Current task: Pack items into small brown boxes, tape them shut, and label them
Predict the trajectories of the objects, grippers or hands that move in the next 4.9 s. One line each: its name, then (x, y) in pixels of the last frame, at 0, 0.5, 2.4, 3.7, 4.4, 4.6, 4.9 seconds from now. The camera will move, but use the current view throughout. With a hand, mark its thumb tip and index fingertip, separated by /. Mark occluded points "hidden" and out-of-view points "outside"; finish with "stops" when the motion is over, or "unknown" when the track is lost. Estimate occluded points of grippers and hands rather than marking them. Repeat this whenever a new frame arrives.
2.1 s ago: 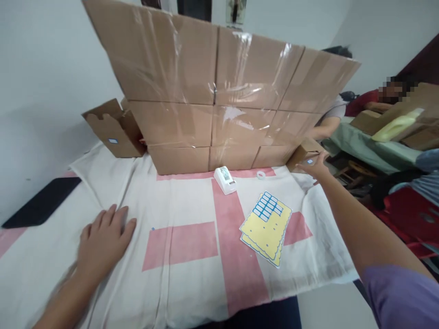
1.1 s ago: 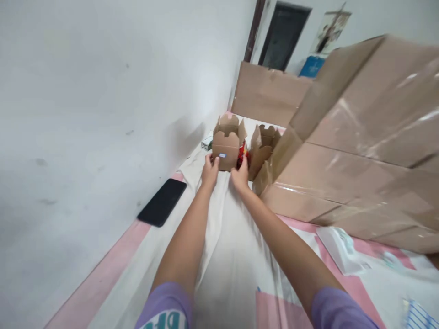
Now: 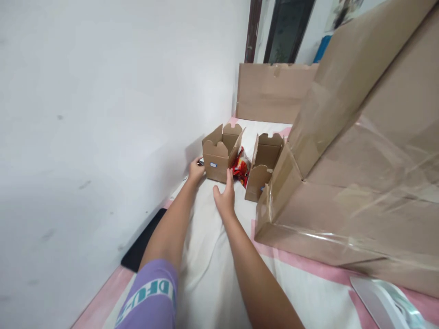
small brown cardboard box with scalloped flaps: (221, 156) (210, 165) hidden hidden hidden hidden hidden
small green and white carton: (201, 162) hidden outside hidden hidden hidden hidden
left hand: (207, 159)/(206, 159) (193, 167)/(195, 168) outside unknown
right hand: (218, 186)/(228, 168) (208, 190)/(224, 172) unknown

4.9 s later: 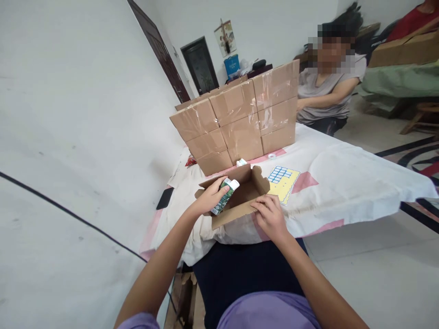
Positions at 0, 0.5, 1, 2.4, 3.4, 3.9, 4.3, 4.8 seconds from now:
small brown cardboard box with scalloped flaps: (237, 196) (234, 197) (233, 199) (235, 200) (233, 197) (234, 193) (232, 191) (227, 187)
small green and white carton: (224, 196) (237, 195) (242, 195) (251, 205) hidden hidden hidden hidden
left hand: (227, 186)/(229, 177) (235, 200)/(237, 192) (241, 197)/(241, 191) (246, 208)/(249, 200) (208, 196)/(199, 181) (228, 196)/(224, 184) (233, 202)/(229, 183) (226, 197)/(223, 181)
right hand: (259, 208)/(249, 205) (255, 213)/(245, 211) (247, 218)/(237, 217) (250, 219)/(241, 220) (253, 189)/(259, 170) (253, 187)/(253, 169) (248, 184)/(246, 171) (249, 155)/(249, 162)

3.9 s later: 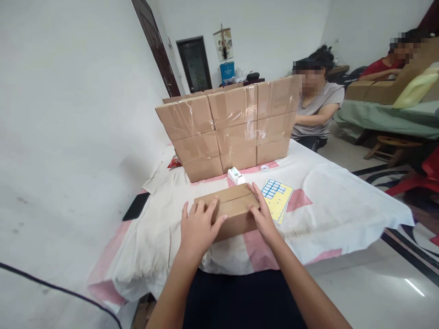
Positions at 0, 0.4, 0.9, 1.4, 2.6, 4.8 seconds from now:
small brown cardboard box with scalloped flaps: (228, 212) (225, 209) (218, 202) (215, 198) (212, 198) (212, 195)
left hand: (221, 215)/(216, 200) (225, 221)/(221, 198) (215, 214)/(214, 194) (214, 211)/(210, 191) (215, 210)/(208, 190) (214, 208)/(208, 188)
right hand: (250, 206)/(252, 184) (245, 201)/(243, 185) (243, 166)/(242, 173) (238, 172)/(239, 175) (238, 170)/(239, 175) (240, 174)/(243, 182)

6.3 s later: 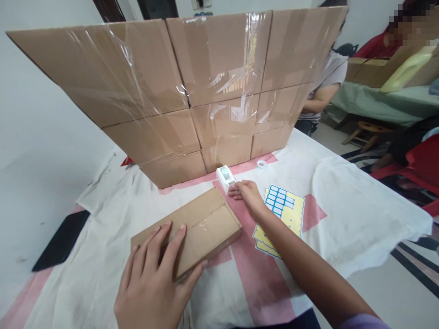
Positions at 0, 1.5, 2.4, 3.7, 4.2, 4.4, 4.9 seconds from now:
right hand: (235, 186)/(234, 188) (233, 187)/(232, 192) (234, 196)/(246, 200) (231, 188)/(234, 192) (233, 186)/(229, 188) (233, 189)/(231, 192) (233, 188)/(235, 191)

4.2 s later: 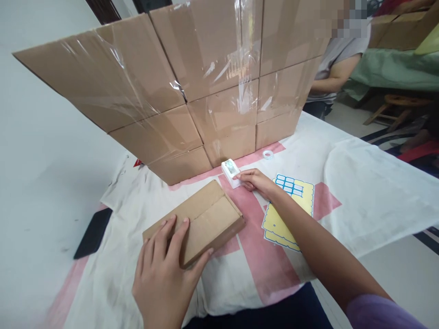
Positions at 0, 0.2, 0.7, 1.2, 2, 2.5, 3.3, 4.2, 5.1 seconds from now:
small brown cardboard box with scalloped flaps: (198, 223) (198, 223) (197, 222) (196, 221) (196, 220) (195, 220) (194, 220) hidden (205, 240)
right hand: (238, 178)/(234, 181) (237, 182)/(236, 185) (238, 181)/(240, 184) (236, 177)/(238, 185) (239, 171)/(237, 188) (237, 173)/(236, 188) (236, 182)/(235, 189) (239, 183)/(238, 189) (251, 197)/(239, 187)

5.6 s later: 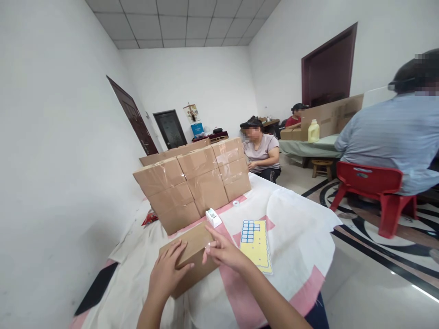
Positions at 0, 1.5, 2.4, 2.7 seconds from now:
left hand: (188, 262)/(186, 243) (168, 247)/(170, 250) (169, 250)/(165, 254) (168, 252)/(166, 254)
right hand: (204, 250)/(204, 225) (191, 239)/(186, 230) (191, 241)/(187, 236) (191, 241)/(187, 236)

